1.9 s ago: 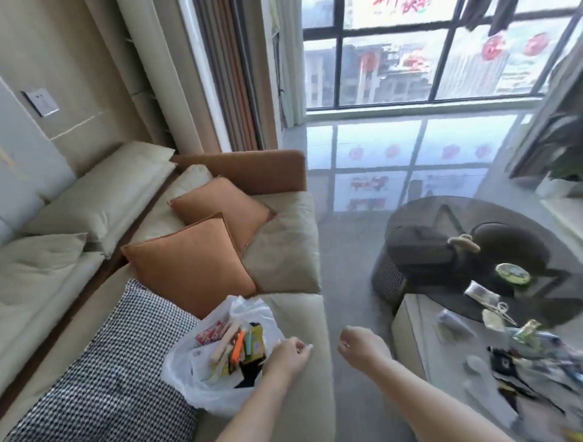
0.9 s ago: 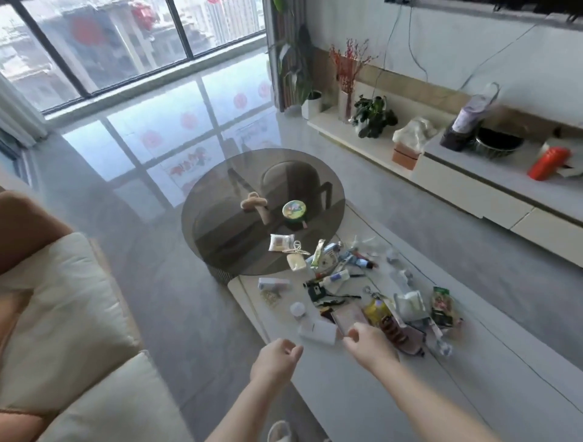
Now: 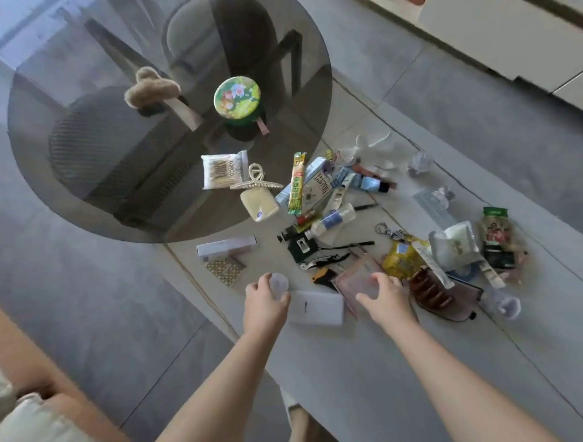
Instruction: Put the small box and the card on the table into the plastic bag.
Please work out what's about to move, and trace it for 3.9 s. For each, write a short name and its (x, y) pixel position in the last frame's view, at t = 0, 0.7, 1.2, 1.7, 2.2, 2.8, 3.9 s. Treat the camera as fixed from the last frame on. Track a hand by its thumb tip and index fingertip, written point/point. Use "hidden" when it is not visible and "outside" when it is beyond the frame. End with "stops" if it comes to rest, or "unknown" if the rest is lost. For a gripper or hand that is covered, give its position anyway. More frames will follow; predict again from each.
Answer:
small round white container: (278, 283) (280, 285) (272, 326) (265, 337) (250, 369) outside hidden
pink card pack: (357, 283) (357, 290) (315, 315) (305, 327) (324, 358) outside outside
flat white plastic box: (316, 308) (316, 308) (316, 308) (305, 298) (305, 326) outside hidden
left hand: (287, 288)/(268, 270) (292, 292)/(274, 277) (288, 327)/(272, 329) (279, 339)/(264, 337) (264, 375)/(236, 353) outside unknown
right hand: (358, 293)/(372, 276) (358, 292)/(384, 284) (321, 315)/(330, 299) (307, 325)/(331, 291) (319, 374)/(322, 349) outside unknown

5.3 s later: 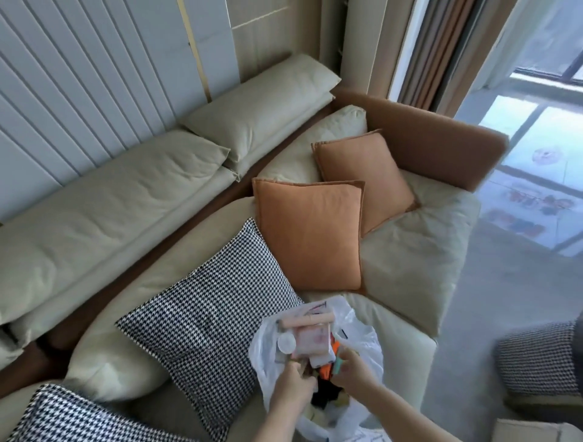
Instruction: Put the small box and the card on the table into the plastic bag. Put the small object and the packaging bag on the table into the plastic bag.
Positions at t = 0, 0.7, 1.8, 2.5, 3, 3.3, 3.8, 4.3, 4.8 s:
left hand: (312, 376)/(311, 370) outside unknown
right hand: (331, 379)/(332, 365) outside unknown

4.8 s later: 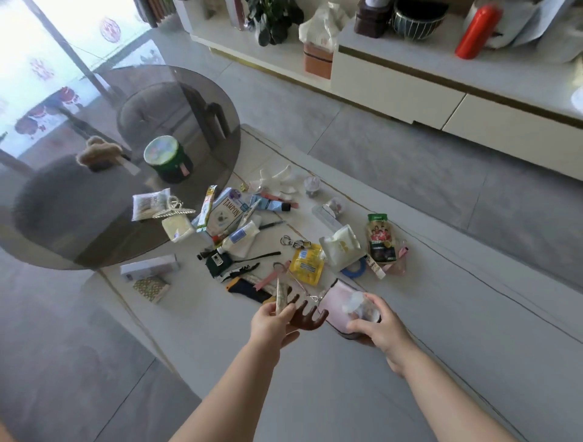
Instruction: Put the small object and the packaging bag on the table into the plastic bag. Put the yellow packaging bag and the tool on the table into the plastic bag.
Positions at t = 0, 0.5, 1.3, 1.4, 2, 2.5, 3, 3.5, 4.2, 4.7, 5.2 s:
white stick sachet: (281, 293) (156, 389) hidden hidden hidden outside outside outside outside hidden hidden
brown hair claw clip: (305, 313) outside hidden hidden hidden hidden outside hidden hidden hidden hidden
pink zip pouch: (343, 307) (280, 377) hidden hidden hidden outside outside outside outside hidden hidden
small clear plastic jar: (363, 308) (314, 394) hidden hidden hidden hidden outside hidden hidden hidden hidden
left hand: (294, 305)/(290, 304) outside unknown
right hand: (343, 328)/(353, 298) outside/(295, 365) unknown

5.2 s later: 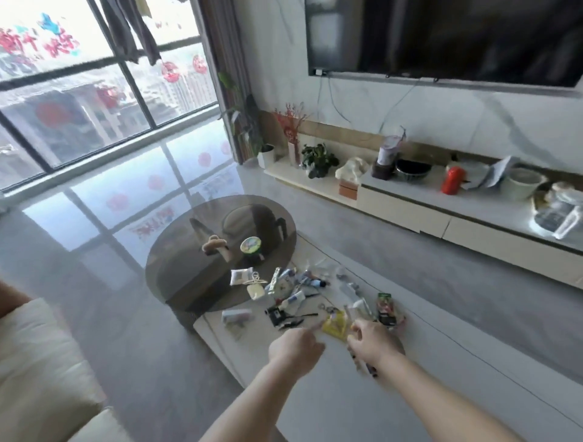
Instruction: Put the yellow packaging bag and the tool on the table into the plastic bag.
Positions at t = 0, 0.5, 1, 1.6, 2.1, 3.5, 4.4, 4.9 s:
yellow packet: (336, 324) (336, 324) (336, 324) (336, 324) (338, 328) (330, 321) (232, 344) outside
metal keyring clasp: (326, 309) (326, 309) (326, 309) (326, 309) (326, 314) hidden hidden outside
pink tube with black cap: (369, 366) (369, 366) (369, 366) (365, 361) (356, 356) (361, 359) (285, 339) (131, 441)
beige patterned stick sachet: (355, 360) (355, 360) (355, 360) (355, 360) hidden (354, 354) (273, 340) outside
left hand: (321, 339)/(316, 340) (343, 313)/(338, 319) (348, 319)/(346, 318) (332, 322)/(329, 317) (335, 329)/(333, 327) (327, 318)/(325, 315) (234, 342)/(228, 347) outside
right hand: (348, 335)/(349, 329) (377, 330)/(382, 332) (369, 346)/(371, 347) (363, 354)/(369, 351) (352, 347)/(356, 347) (349, 347)/(352, 342) (270, 345)/(269, 339) outside

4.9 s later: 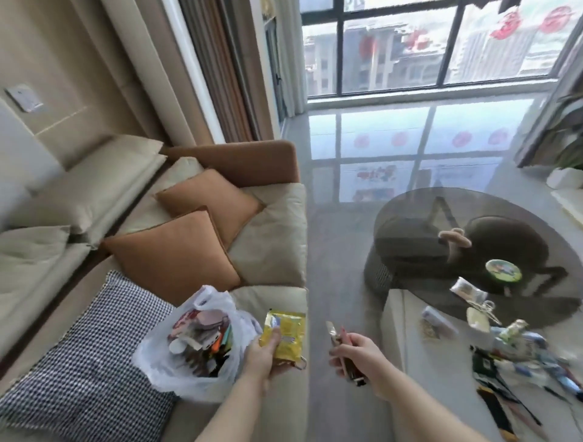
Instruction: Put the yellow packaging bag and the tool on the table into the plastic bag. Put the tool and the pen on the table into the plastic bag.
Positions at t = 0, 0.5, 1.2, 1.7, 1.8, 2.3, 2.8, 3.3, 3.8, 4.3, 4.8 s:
yellow packet: (283, 336) (200, 361) (195, 366) (198, 371) (189, 375) stops
metal keyring clasp: (297, 363) (188, 377) hidden hidden hidden hidden hidden hidden hidden hidden hidden
pink tube with black cap: (346, 351) (236, 341) (215, 331) (207, 339) (194, 353) (194, 353) hidden hidden hidden hidden hidden
beige patterned stick sachet: (334, 339) (211, 342) (200, 338) (192, 328) (187, 328) (194, 335) hidden hidden hidden hidden hidden
orange and black utility knife: (495, 410) (495, 410) (495, 410) (495, 410) (495, 410) (495, 410) (495, 410) (495, 410) (495, 410) (492, 405) (544, 436)
left hand: (281, 331)/(283, 338) (166, 354)/(176, 361) (163, 348)/(169, 344) (169, 344)/(168, 337) (173, 343)/(175, 337) (237, 338)/(239, 337) (359, 339)/(355, 343) (464, 375)/(456, 376) (478, 385)/(473, 386) (482, 375)/(484, 375) (490, 391)/(478, 382)
right hand: (333, 356)/(334, 349) (212, 353)/(214, 346) (194, 335)/(199, 327) (199, 327)/(197, 327) (200, 325)/(196, 321) (266, 326)/(266, 323) (392, 356)/(393, 353) (514, 403)/(513, 403) (500, 415)/(504, 408) (490, 414)/(498, 410) (528, 426)/(535, 432)

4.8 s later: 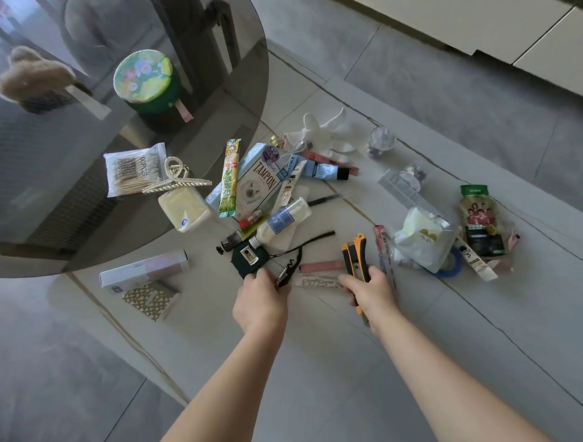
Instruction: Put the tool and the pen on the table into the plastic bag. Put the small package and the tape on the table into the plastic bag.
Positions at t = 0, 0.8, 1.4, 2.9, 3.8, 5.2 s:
orange and black utility knife: (358, 272) (389, 279) (416, 335) hidden hidden hidden
black folding corkscrew: (289, 270) (319, 289) (337, 335) hidden hidden hidden
slim pink pen pack: (322, 267) (366, 296) (400, 352) hidden hidden hidden
translucent stick packet: (319, 282) (319, 282) (347, 350) hidden hidden hidden
left hand: (285, 280)/(269, 281) (335, 309)/(324, 305) (350, 356)/(351, 361) unknown
right hand: (340, 276)/(349, 279) (369, 283)/(372, 281) (395, 346)/(396, 333) unknown

